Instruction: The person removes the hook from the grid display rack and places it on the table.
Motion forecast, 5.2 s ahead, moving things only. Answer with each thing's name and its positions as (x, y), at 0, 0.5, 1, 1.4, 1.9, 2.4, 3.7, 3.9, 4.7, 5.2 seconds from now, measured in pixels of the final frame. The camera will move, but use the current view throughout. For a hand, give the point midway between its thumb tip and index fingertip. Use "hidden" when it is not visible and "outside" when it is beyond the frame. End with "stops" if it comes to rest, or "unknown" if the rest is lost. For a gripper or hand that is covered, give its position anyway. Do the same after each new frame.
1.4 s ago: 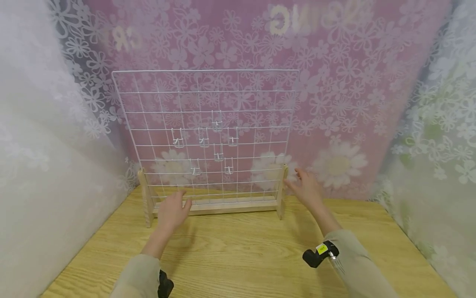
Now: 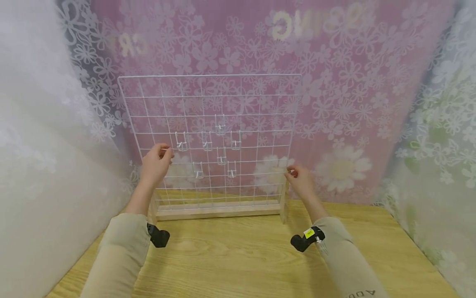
white metal hook: (181, 144) (181, 144) (182, 144) (182, 143) (181, 141) (183, 145) (221, 194) (228, 205) (241, 227) (255, 241)
left hand: (177, 148) (181, 140) (187, 141) (190, 142) (189, 140) (191, 146) (224, 200) (230, 209) (242, 230) (256, 242)

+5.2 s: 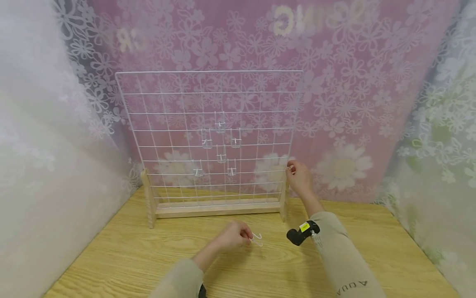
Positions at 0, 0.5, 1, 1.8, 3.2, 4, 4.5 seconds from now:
white metal hook: (255, 239) (265, 246) (272, 250) stops
left hand: (256, 241) (265, 247) (272, 251) (276, 252) (241, 222) (215, 201) (203, 183)

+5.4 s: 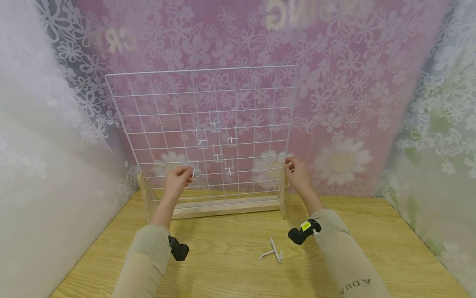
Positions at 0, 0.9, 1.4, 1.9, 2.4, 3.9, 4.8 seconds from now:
white metal hook: (193, 172) (192, 169) (202, 171) (212, 183) (224, 201) (250, 244) (252, 248)
left hand: (198, 169) (200, 169) (207, 175) (216, 188) (227, 205) (250, 244) (252, 248)

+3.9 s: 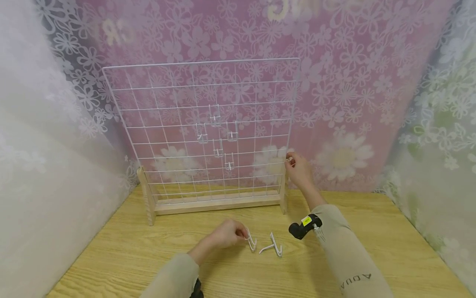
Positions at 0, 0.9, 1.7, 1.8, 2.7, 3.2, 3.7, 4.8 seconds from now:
left hand: (250, 239) (252, 243) (250, 242) (250, 240) (237, 207) (233, 191) (228, 175) (234, 164)

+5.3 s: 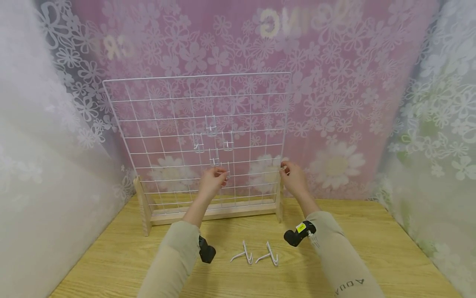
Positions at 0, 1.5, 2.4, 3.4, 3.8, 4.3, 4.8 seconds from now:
white metal hook: (225, 172) (227, 176) (224, 187) (219, 210) (220, 219) (220, 232) (221, 247)
left hand: (233, 173) (235, 175) (227, 190) (222, 214) (221, 222) (219, 234) (220, 247)

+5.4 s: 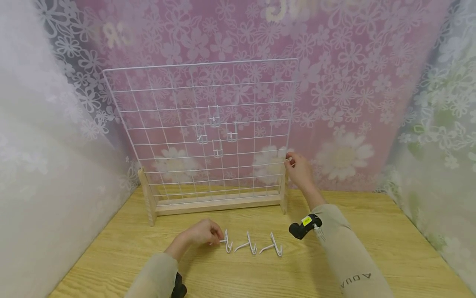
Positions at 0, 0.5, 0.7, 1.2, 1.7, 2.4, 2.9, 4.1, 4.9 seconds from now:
left hand: (226, 241) (225, 242) (225, 242) (224, 241) (219, 217) (217, 193) (214, 178) (221, 150) (225, 151)

